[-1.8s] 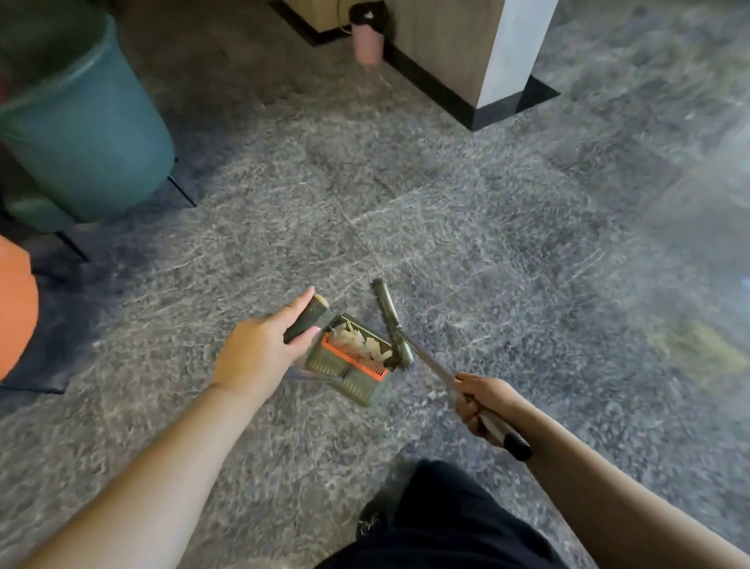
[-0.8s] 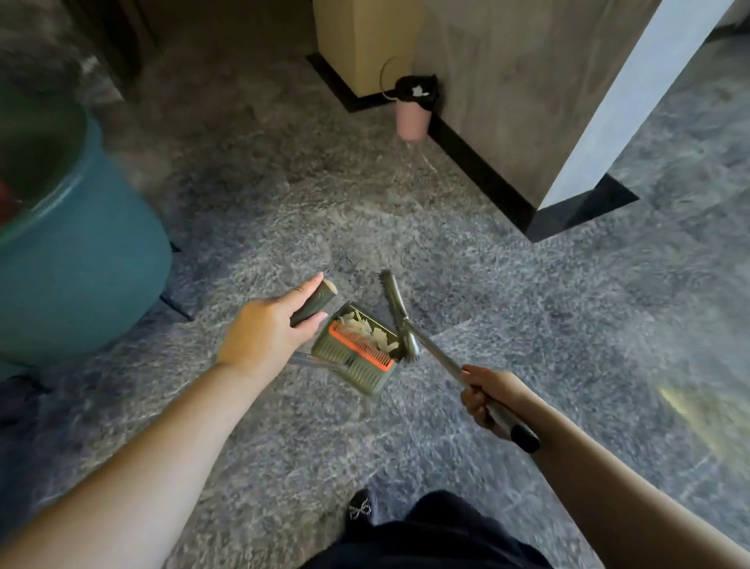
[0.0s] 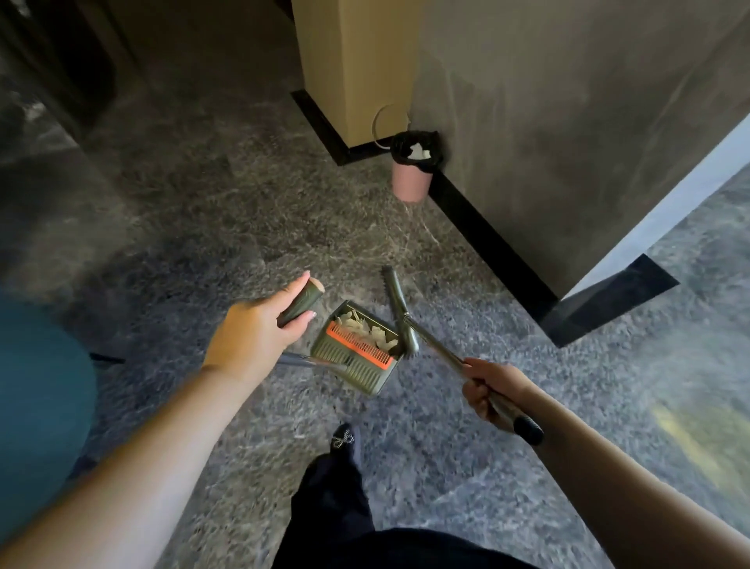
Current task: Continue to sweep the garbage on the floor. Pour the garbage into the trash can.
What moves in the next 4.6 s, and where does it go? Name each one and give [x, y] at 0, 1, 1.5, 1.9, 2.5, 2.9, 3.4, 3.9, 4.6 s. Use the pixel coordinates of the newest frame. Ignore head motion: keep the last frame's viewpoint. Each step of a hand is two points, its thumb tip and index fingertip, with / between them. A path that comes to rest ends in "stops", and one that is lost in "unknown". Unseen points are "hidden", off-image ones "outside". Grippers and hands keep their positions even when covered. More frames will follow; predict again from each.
green dustpan with orange comb: [356, 350] [379, 68] [389, 9] [411, 5] outside outside outside outside outside
broom with metal handle: [442, 350] [432, 103] [436, 64] [448, 63] stops
pile of white paper scraps: [367, 332] [386, 59] [398, 1] [420, 3] outside outside outside outside [431, 5]
left hand: [308, 314]/[304, 268] [353, 31]/[355, 1] outside outside outside outside outside outside outside
right hand: [464, 370]/[464, 370] [444, 115]/[445, 107] [441, 71]/[446, 73] [452, 67]/[457, 72] [454, 65]/[459, 70] [453, 63]/[457, 68] [453, 63]/[457, 68] [449, 71]/[449, 74] [451, 69]/[452, 66]

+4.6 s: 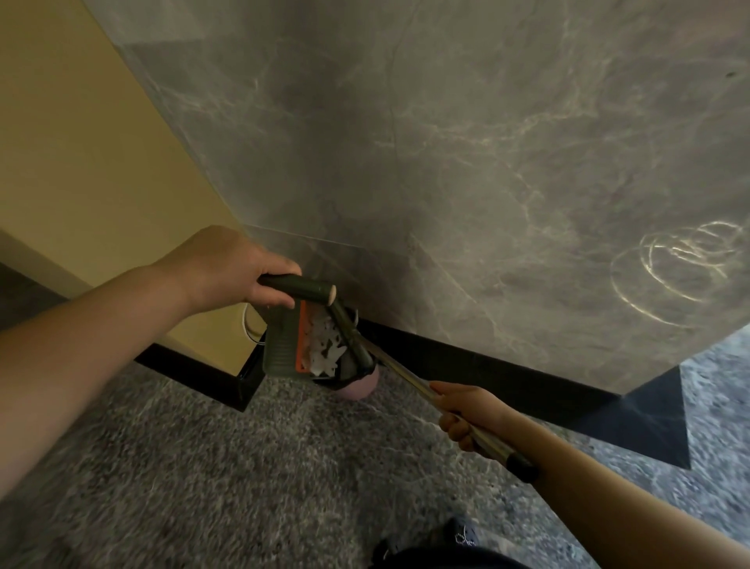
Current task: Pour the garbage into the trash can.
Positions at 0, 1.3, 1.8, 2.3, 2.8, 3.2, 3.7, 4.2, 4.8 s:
green dustpan with orange comb: [295, 340] [318, 345] [316, 350] [321, 359] [320, 364] [315, 365] [320, 359] [318, 356] [312, 357]
broom with metal handle: [410, 378] [425, 381] [432, 384] [442, 381] [445, 394] [439, 390] [429, 391] stops
pile of white paper scraps: [325, 344] [349, 354] [354, 360] [371, 370] [368, 375] [359, 377] [364, 377] [363, 377] [358, 372]
left hand: [292, 301]/[298, 283] [335, 281]/[339, 262] [335, 274]/[343, 247] [333, 273]/[334, 245] [327, 260]/[328, 233] [333, 255]/[334, 224] [349, 273]/[355, 240] [337, 265]/[346, 232] [328, 249]/[337, 213]
right hand: [439, 402]/[425, 384] [453, 404]/[440, 383] [460, 408]/[446, 383] [469, 405]/[457, 382] [474, 417]/[458, 391] [466, 413]/[449, 389] [458, 414]/[439, 389] [455, 413]/[441, 393] [456, 410]/[445, 393]

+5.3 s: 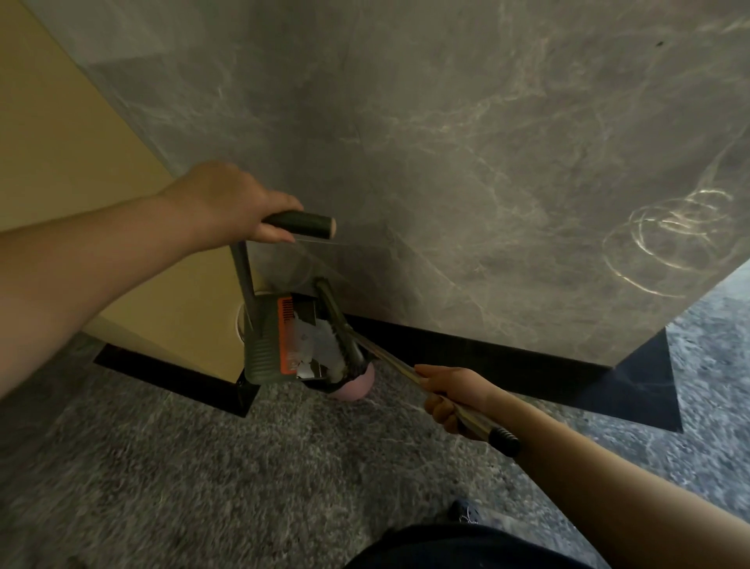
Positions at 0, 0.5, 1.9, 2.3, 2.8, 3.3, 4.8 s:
green dustpan with orange comb: [279, 338] [277, 340] [272, 340] [284, 340] [275, 343] [281, 324] [291, 315]
broom with metal handle: [401, 367] [397, 362] [389, 362] [364, 363] [384, 365] [397, 363] [401, 361]
left hand: [291, 233]/[301, 201] [296, 227]/[304, 195] [263, 226]/[266, 196] [272, 235]/[270, 205] [249, 229]/[251, 197] [279, 207]/[280, 176] [332, 211]/[332, 182]
right hand: [426, 385]/[413, 368] [423, 378]/[409, 361] [411, 376]/[399, 364] [387, 376]/[380, 370] [405, 380]/[394, 365] [418, 380]/[403, 361] [420, 377]/[409, 361]

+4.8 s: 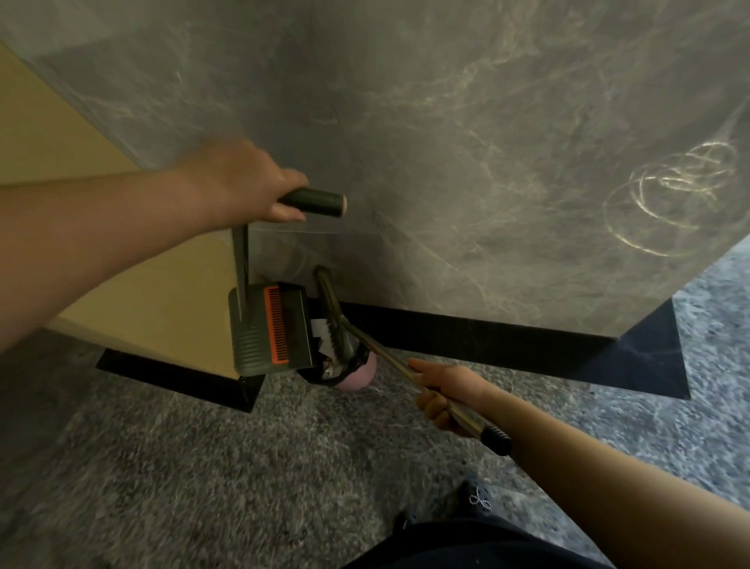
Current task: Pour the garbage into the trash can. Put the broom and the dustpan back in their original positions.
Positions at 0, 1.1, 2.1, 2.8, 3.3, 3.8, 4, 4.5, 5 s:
green dustpan with orange comb: [271, 327] outside outside [457, 393] [487, 301] [508, 286] [507, 276] [507, 270] [503, 269]
broom with metal handle: [396, 364] [398, 488] [588, 484] [566, 367] [581, 332] [575, 289] [585, 287] [580, 274] [539, 249]
left hand: [306, 209]/[304, 175] [63, 470]/[38, 436] [416, 435]/[380, 421] [438, 321]/[423, 324] [455, 256]/[444, 261] [476, 252]/[465, 258] [480, 241]/[463, 246] [487, 233]/[470, 236] [482, 241]/[470, 236]
right hand: [417, 379]/[404, 364] [419, 565]/[407, 510] [632, 531]/[609, 502] [596, 348]/[577, 356] [590, 282]/[590, 283] [593, 253]/[593, 251] [591, 231]/[599, 232] [584, 223]/[591, 218] [581, 219]/[587, 205]

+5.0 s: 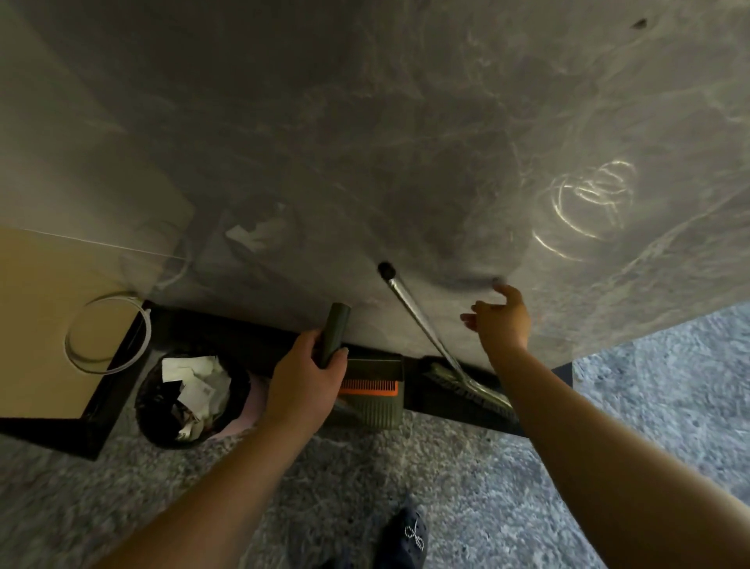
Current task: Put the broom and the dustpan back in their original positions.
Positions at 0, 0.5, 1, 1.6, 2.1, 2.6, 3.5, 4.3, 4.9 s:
green dustpan with orange comb: [369, 392] [366, 397] [364, 420] [364, 434] [379, 434] [382, 412] [382, 396] [379, 392] [373, 397]
broom with metal handle: [431, 336] [440, 455] [440, 499] [427, 523] [431, 524] [477, 440] [474, 373] [476, 379] [476, 383]
left hand: [344, 346]/[332, 332] [349, 345]/[342, 340] [343, 359]/[334, 352] [344, 357]/[345, 361] [350, 352]/[353, 359] [354, 356]/[356, 368] [355, 352]/[354, 368] [356, 350]/[357, 354] [343, 365]/[341, 363]
right hand: [483, 306]/[492, 286] [446, 410]/[467, 398] [437, 471]/[466, 439] [419, 538]/[443, 499] outside/[409, 535] [483, 457]/[465, 446] [471, 330]/[474, 329] [476, 335]/[482, 327] [479, 340]/[485, 329]

